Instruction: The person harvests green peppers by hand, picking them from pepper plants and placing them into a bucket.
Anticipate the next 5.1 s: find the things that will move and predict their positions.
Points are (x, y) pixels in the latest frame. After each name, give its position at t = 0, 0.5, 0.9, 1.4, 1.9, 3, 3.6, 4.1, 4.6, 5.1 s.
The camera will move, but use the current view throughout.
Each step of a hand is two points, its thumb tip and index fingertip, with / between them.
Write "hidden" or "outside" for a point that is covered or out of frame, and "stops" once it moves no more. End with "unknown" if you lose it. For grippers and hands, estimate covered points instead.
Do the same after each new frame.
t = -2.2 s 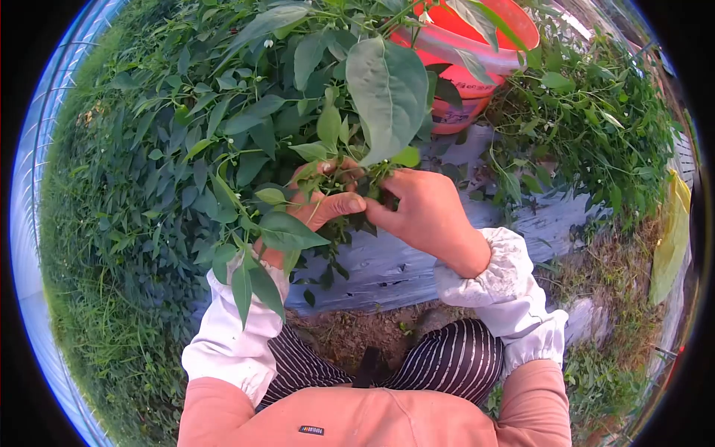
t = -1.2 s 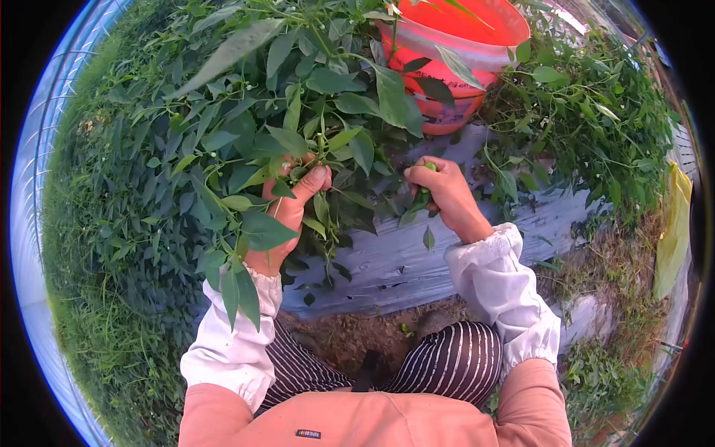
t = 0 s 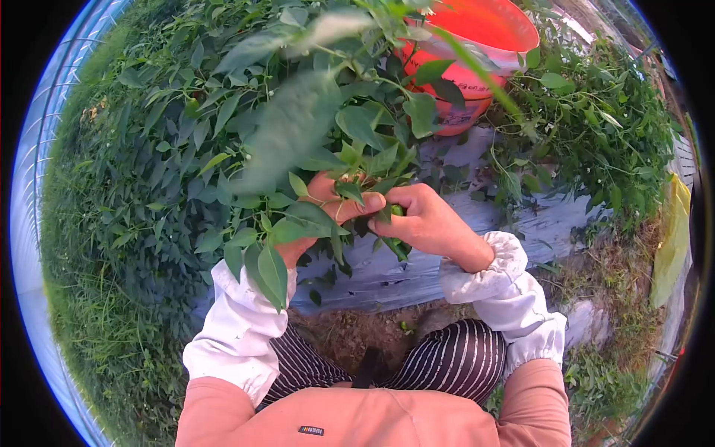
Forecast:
bunch of green peppers: (394, 229) (411, 243) (533, 109) hidden hidden hidden hidden hidden hidden hidden
leafy pepper branch: (352, 184) (369, 188) (288, 143) (278, 150) (298, 165) (290, 174) (285, 174) (260, 158) (265, 159) (284, 165)
left hand: (381, 195)/(377, 185) (385, 198)/(386, 209) (272, 122)/(287, 147) (242, 109)/(257, 131) (267, 121)/(291, 154) (249, 137)/(270, 152) (248, 136)/(267, 155) (219, 119)/(235, 128) (227, 114)/(241, 129) (243, 120)/(255, 137)
right hand: (378, 224)/(382, 224) (384, 213)/(368, 214) (510, 83)/(512, 58) (374, 170)/(383, 172) (337, 187)/(337, 194) (337, 196)/(333, 178) (367, 210)/(366, 211) (544, 2)/(539, 5) (361, 220)/(360, 220) (344, 208)/(342, 211)

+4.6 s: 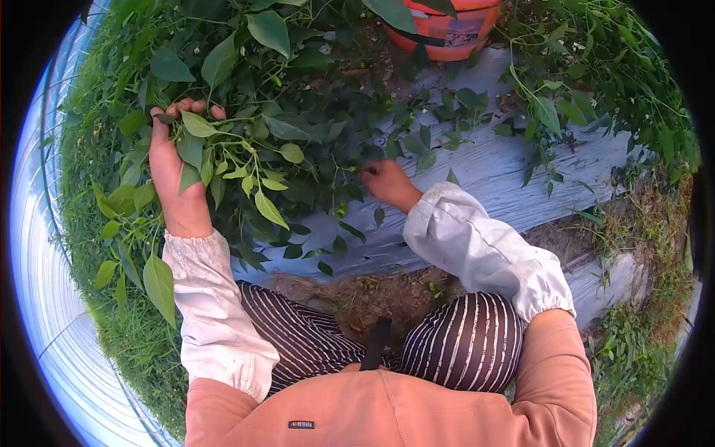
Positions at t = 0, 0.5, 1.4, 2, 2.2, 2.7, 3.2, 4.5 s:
bunch of green peppers: hidden hidden hidden hidden (391, 121) (388, 122) (379, 143) hidden
leafy pepper branch: (212, 140) (220, 145) (230, 145) (222, 146) (220, 149) (227, 154) (233, 157) (219, 148)
left hand: (157, 109)/(173, 119) (153, 117)/(177, 127) (191, 95)/(206, 87) (184, 99)/(199, 90) (186, 100)/(201, 91) (193, 101)/(209, 93) (197, 104)/(213, 97) (211, 109)/(220, 106)
right hand: (361, 176)/(361, 175) (335, 167)/(335, 170) (361, 118)/(354, 124) (376, 98)/(371, 96) (381, 100)/(375, 103) (389, 135)/(386, 134) (358, 153)/(366, 149) unknown

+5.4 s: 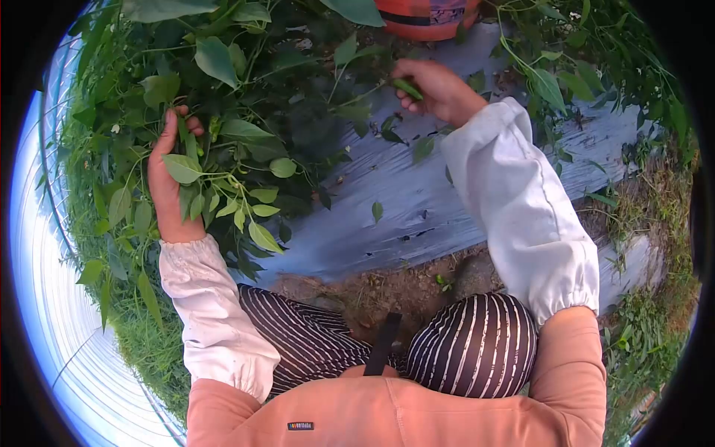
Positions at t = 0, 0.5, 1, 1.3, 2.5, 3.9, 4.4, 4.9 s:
bunch of green peppers: (408, 89) (420, 145) (376, 168) (349, 183) (418, 97) hidden hidden hidden
leafy pepper branch: (207, 168) (203, 166) (200, 165) (218, 174) (216, 140) (198, 149) (180, 128) hidden
left hand: (168, 115)/(184, 109) (163, 114)/(180, 104) (161, 112)/(181, 100) (180, 114)/(199, 102) (237, 116)/(227, 94) (194, 87)/(195, 87) (161, 49)/(168, 42) unknown
right hand: (394, 66)/(396, 81) (403, 128)/(391, 126) (312, 197)/(303, 185) (320, 176)/(320, 184) (394, 50)/(374, 62) unknown

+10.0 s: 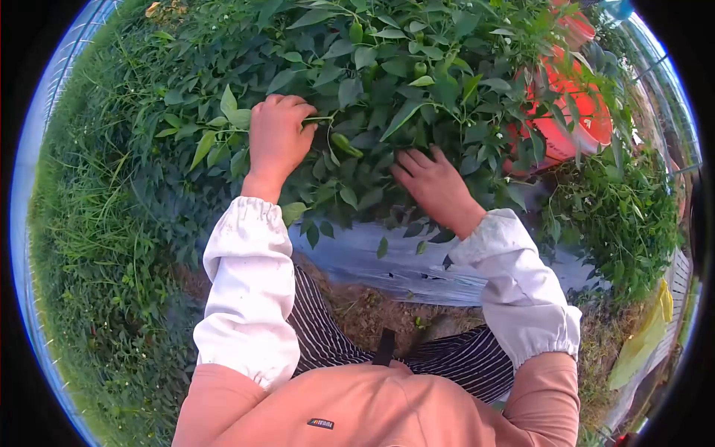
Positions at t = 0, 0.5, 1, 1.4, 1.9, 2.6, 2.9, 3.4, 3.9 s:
bunch of green peppers: hidden hidden hidden hidden (363, 148) (393, 153) (454, 82) (410, 100) (597, 157)
flowering pepper branch: hidden hidden hidden hidden hidden hidden hidden (388, 43) (360, 44)
left hand: (314, 129)/(314, 114) (330, 142)/(325, 127) (299, 122)/(293, 125) (342, 128)/(345, 135) (354, 117)/(362, 120) (360, 106)/(364, 121) (359, 106)/(355, 120) (380, 83)/(385, 57) (370, 85)/(369, 74)
right hand: (416, 185)/(401, 168) (419, 170)/(423, 166) (321, 136)/(325, 138) (348, 143)/(357, 152) (348, 160)/(359, 148) (382, 155)/(382, 151) (431, 79)/(440, 69) (401, 80)/(407, 81) (614, 130)/(577, 121)

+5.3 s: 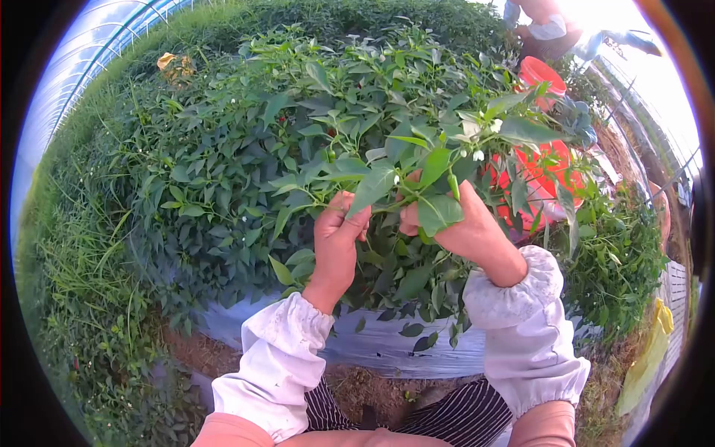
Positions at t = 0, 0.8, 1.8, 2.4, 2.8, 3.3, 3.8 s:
bunch of green peppers: (430, 229) (332, 159) (334, 207) (334, 178) (361, 173) (418, 163) (475, 194)
flowering pepper branch: (385, 190) (236, 186) (240, 201) (207, 216) (206, 213) (216, 213) hidden
leafy pepper sprig: hidden hidden hidden hidden hidden (356, 136) (424, 160)
left hand: (359, 201)/(365, 217) (251, 195)/(260, 229) (259, 198)/(263, 230) (239, 198)/(241, 232) (241, 199)/(242, 232) (251, 194)/(251, 227) (358, 291)/(368, 219)
right hand: (411, 208)/(409, 194) (310, 173)/(313, 167) (309, 198)/(315, 199) (310, 178)/(316, 171) (315, 167)/(314, 155) (404, 138)/(385, 134) (459, 184)/(455, 163)

